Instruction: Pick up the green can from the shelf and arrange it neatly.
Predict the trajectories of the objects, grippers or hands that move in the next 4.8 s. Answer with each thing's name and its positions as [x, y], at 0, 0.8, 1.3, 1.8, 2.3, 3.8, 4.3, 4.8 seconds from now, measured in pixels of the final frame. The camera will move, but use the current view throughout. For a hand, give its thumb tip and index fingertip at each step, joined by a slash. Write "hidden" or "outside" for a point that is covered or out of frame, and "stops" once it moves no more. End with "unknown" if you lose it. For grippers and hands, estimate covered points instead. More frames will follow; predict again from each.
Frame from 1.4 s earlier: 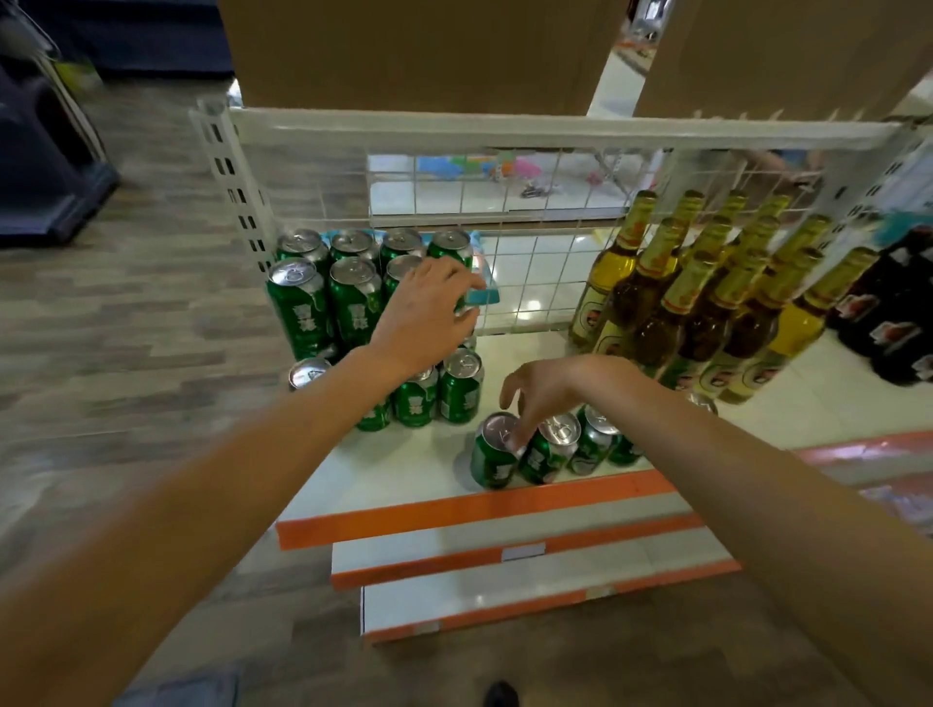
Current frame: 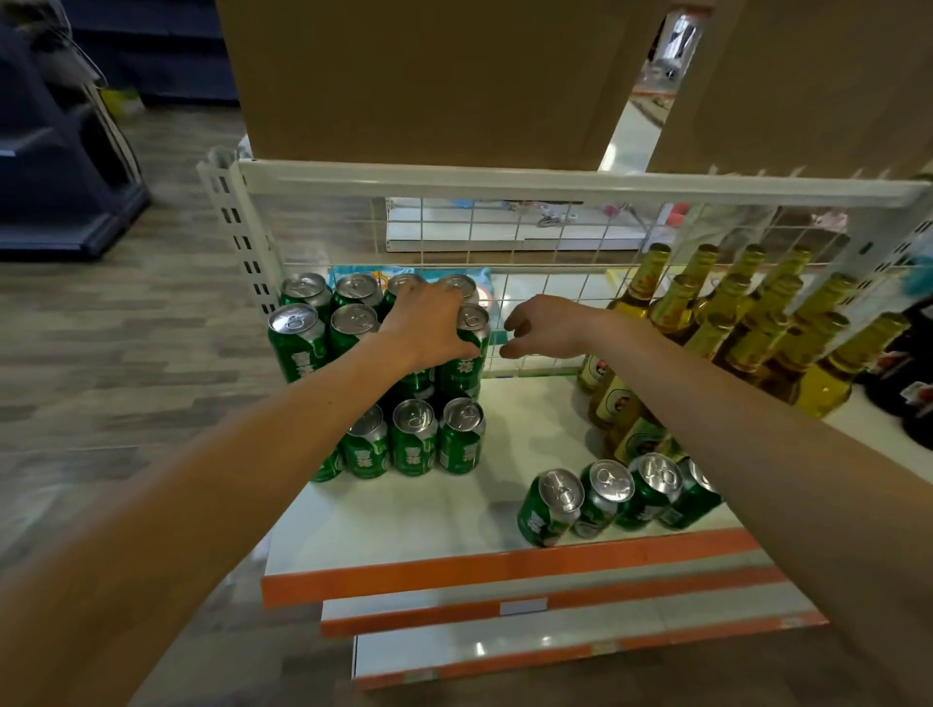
green beer can: [551, 507] [548, 513] [414, 416] [286, 369] [289, 387] stops
green beer can: [601, 497] [601, 497] [601, 497] [601, 497] [601, 497] [461, 406] [364, 367] [364, 380]
left hand: [480, 349]/[461, 307] [491, 352]/[488, 322] [416, 460]/[419, 390] [298, 402]/[271, 374] [303, 408]/[271, 406] [483, 454]/[464, 378] [379, 385]/[330, 327] [385, 396]/[318, 356]
right hand: [498, 351]/[507, 326] [567, 521]/[559, 475] [420, 434]/[412, 388] [324, 398]/[325, 354] [380, 418]/[386, 380] [472, 429]/[453, 360] [415, 383]/[414, 333] [455, 421]/[461, 378]

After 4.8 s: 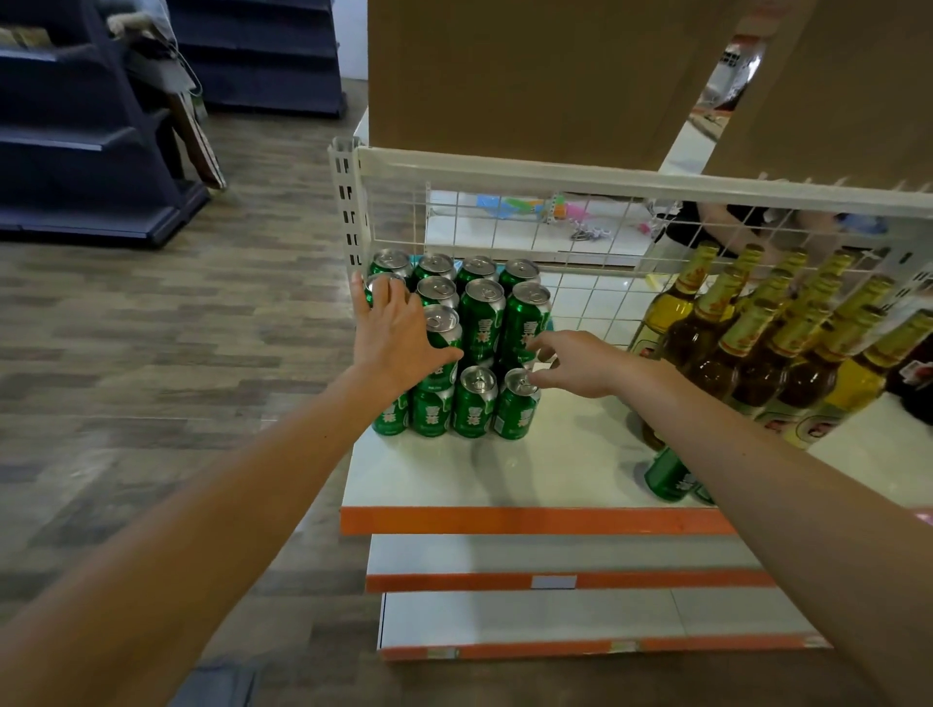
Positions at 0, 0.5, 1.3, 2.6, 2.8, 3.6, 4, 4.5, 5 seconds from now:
green beer can: [669, 475] [669, 475] [655, 462] [487, 347] [476, 345] [476, 345] [476, 345] hidden hidden
green beer can: [703, 494] [703, 494] [703, 494] [703, 494] [703, 494] [739, 473] [642, 397] [544, 342] [538, 351]
left hand: [465, 351]/[408, 316] [517, 340]/[497, 308] [645, 478]/[627, 429] [517, 351]/[481, 298] [582, 365]/[577, 324] [710, 484]/[698, 433] [657, 405]/[639, 356] [558, 348]/[541, 309] [551, 354]/[530, 318]
right hand: [526, 377]/[528, 344] [629, 409]/[621, 378] [663, 454]/[656, 417] [601, 401]/[605, 379] [677, 415]/[683, 399] [738, 476]/[742, 445] [638, 380]/[655, 368] [553, 332]/[551, 294] [602, 361]/[604, 326]

